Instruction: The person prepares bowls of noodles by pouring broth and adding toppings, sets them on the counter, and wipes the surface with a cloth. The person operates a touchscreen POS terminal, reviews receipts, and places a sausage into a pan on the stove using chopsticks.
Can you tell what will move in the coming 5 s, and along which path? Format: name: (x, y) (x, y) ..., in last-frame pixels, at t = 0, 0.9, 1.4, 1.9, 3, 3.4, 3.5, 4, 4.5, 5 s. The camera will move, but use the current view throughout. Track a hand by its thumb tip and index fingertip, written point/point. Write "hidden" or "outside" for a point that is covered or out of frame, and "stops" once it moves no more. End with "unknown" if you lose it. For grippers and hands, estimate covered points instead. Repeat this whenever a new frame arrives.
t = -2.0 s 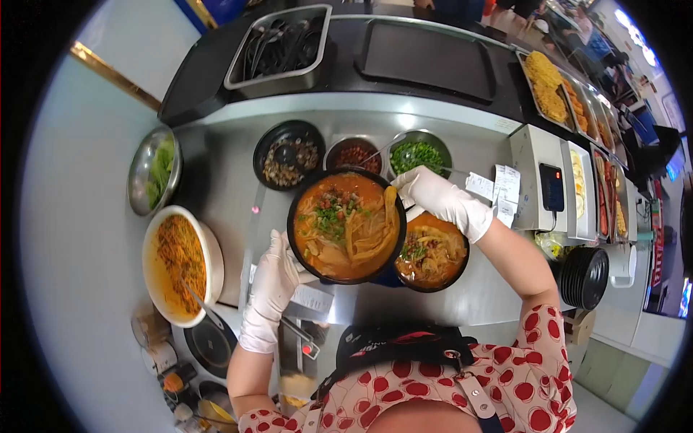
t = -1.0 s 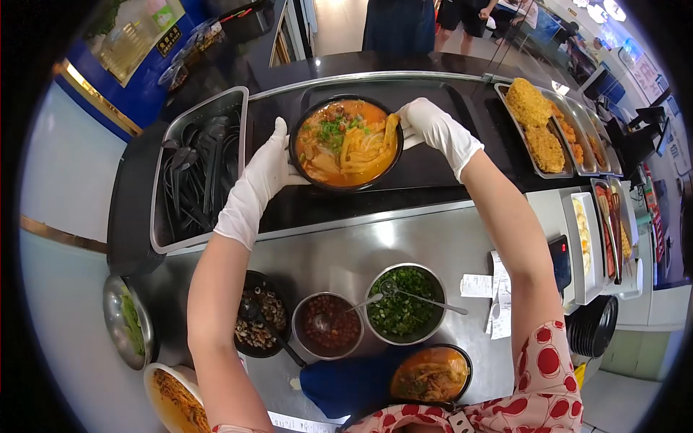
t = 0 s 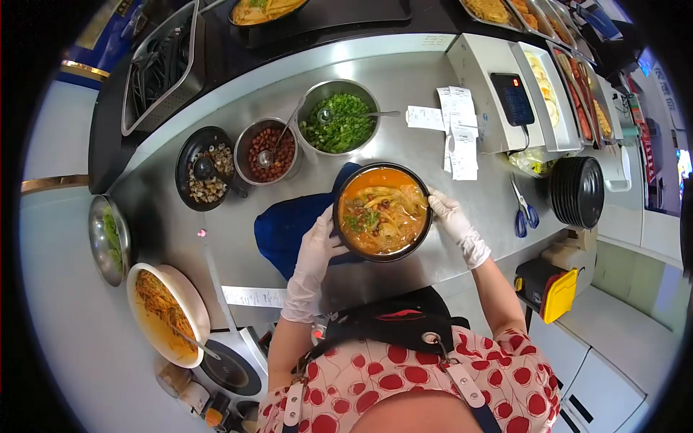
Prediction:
black bowl of noodle soup with peanuts: (382, 212) (430, 77) outside outside outside stops
black plastic soup ladle: hidden hidden hidden hidden hidden hidden hidden hidden outside (213, 32)
left hand: (323, 216)/(337, 208) (342, 21)/(377, 50) outside outside (172, 32)/(170, 33) (146, 93)/(136, 92) (143, 90)/(133, 90) (121, 41)/(123, 44) outside (212, 18)/(217, 16)
right hand: (430, 200)/(421, 190) (497, 63)/(480, 61) outside outside outside/(411, 7) (433, 55)/(423, 63) (432, 61)/(423, 68) (364, 22)/(366, 17) (316, 28)/(316, 16) outside

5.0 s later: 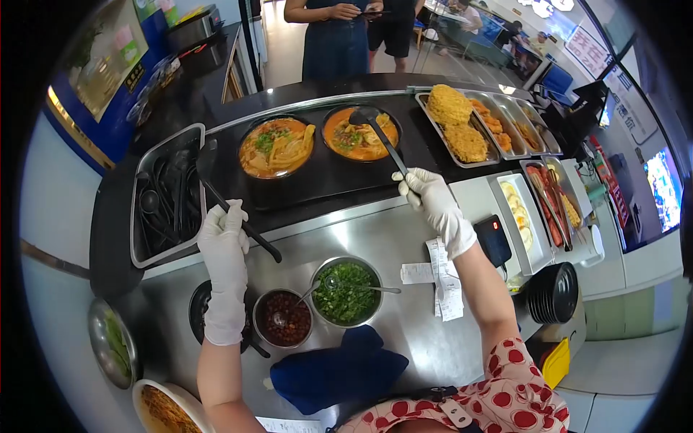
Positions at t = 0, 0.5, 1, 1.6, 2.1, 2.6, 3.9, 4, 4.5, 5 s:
black plastic soup ladle: (382, 137) (361, 142) stops
black plastic soup ladle: (234, 211) (268, 213) (296, 166) (284, 161) stops
blue cleaning cloth: (338, 372) (338, 372) (338, 372) (338, 372) (335, 371) (273, 373) (335, 370) stops
long white paper receipt: (290, 427) (290, 427) (290, 427) (290, 427) (290, 427) (290, 427) (320, 424) (343, 412) (465, 274) (459, 266)
left hand: (236, 206)/(240, 202) (263, 197)/(265, 201) (290, 170)/(293, 173) (203, 284)/(201, 275) (328, 409)/(324, 404) (268, 387)/(249, 375) (299, 427)/(303, 416) (324, 413)/(322, 401) (469, 276)/(467, 275) (461, 262)/(456, 260)
right hand: (407, 174)/(396, 179) (391, 159)/(395, 164) (318, 201)/(312, 210) (328, 182)/(333, 179) (382, 377)/(378, 374) (278, 375)/(260, 364) (343, 432)/(345, 423) (372, 421)/(368, 407) (483, 317)/(484, 306) (487, 305)/(489, 293)

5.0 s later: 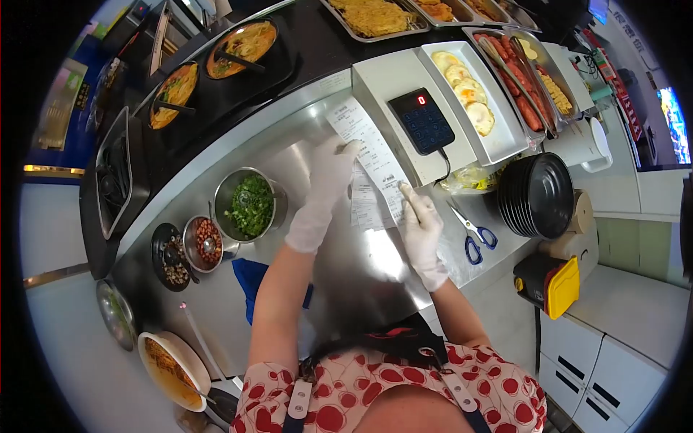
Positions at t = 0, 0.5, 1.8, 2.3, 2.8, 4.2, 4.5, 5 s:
blue cleaning cloth: (257, 285) (257, 285) (225, 307) (276, 266) (360, 301) (439, 218) (442, 222) (440, 232)
long white paper receipt: (372, 157) (365, 173) (371, 183) stops
left hand: (355, 150)/(353, 148) (343, 154)/(342, 152) (239, 344)/(229, 330) (271, 304)/(266, 282) (337, 333)/(328, 316) (453, 234)/(445, 217) (458, 241)/(448, 228) (383, 290)/(361, 290)
right hand: (404, 204)/(402, 187) (389, 198)/(385, 184) (223, 307)/(216, 307) (277, 258)/(262, 256) (359, 304)/(358, 283) (482, 245)/(483, 229) (510, 266)/(507, 259) (517, 277)/(514, 275)

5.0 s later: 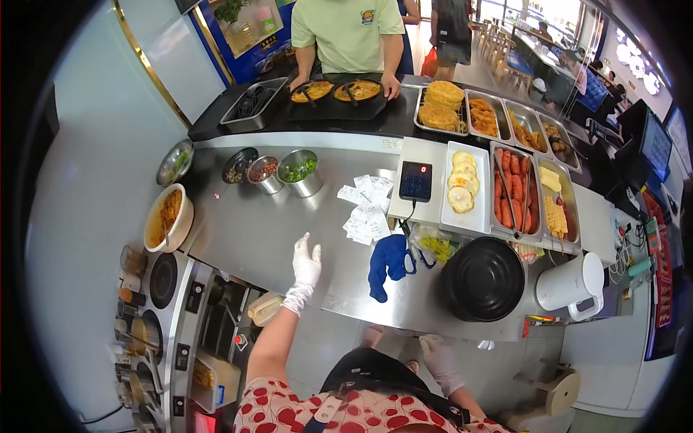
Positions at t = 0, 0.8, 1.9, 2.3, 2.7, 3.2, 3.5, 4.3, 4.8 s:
left hand: (318, 247)/(307, 234) (328, 203)/(324, 192) (302, 74)/(299, 62) (329, 191)/(331, 191) (556, 276)/(545, 287) (624, 267)/(623, 262) (639, 239)/(636, 236) (640, 246)/(637, 244) (616, 234)/(615, 234)
right hand: (423, 342)/(423, 341) (395, 306)/(395, 305) (399, 321)/(400, 321) (473, 357)/(473, 358) (561, 375)/(560, 373) (623, 339)/(625, 333) (642, 301)/(643, 298) (652, 247)/(653, 245) (656, 235)/(656, 231)

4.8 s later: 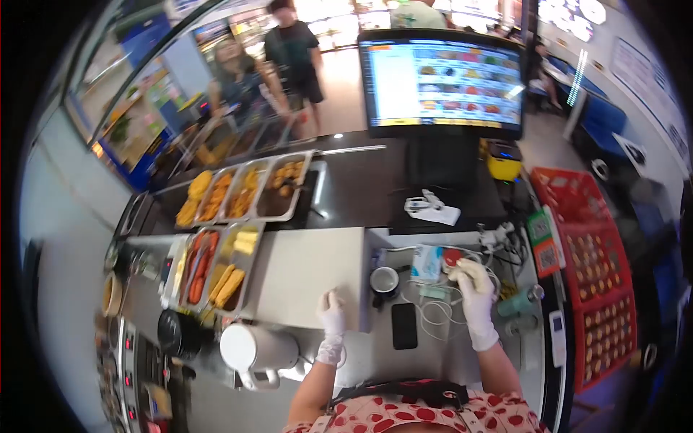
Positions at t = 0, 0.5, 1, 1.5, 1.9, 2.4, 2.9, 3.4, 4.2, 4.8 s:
right hand: (459, 275)/(459, 267) (464, 170)/(466, 159) (445, 63)/(440, 44) (486, 83)/(490, 68) (515, 124)/(516, 113) (505, 129)/(502, 120) (481, 113)/(479, 93) (498, 131)/(499, 120) (460, 109)/(463, 86) unknown

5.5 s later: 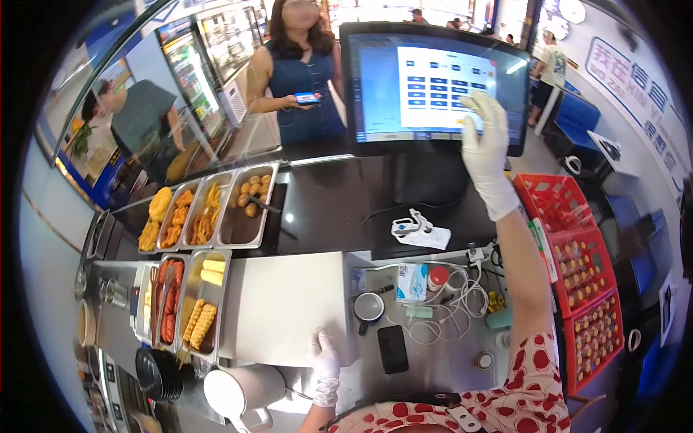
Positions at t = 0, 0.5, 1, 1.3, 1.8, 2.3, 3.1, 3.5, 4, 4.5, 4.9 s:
right hand: (469, 118)/(471, 96) (428, 102)/(424, 80) (477, 143)/(481, 124) (502, 152)/(509, 136) (525, 161)/(529, 140) (510, 146)/(510, 128) (499, 118)/(502, 102) (508, 93)/(512, 74) (502, 77)/(502, 60) (518, 84)/(520, 71) (532, 138)/(533, 126)

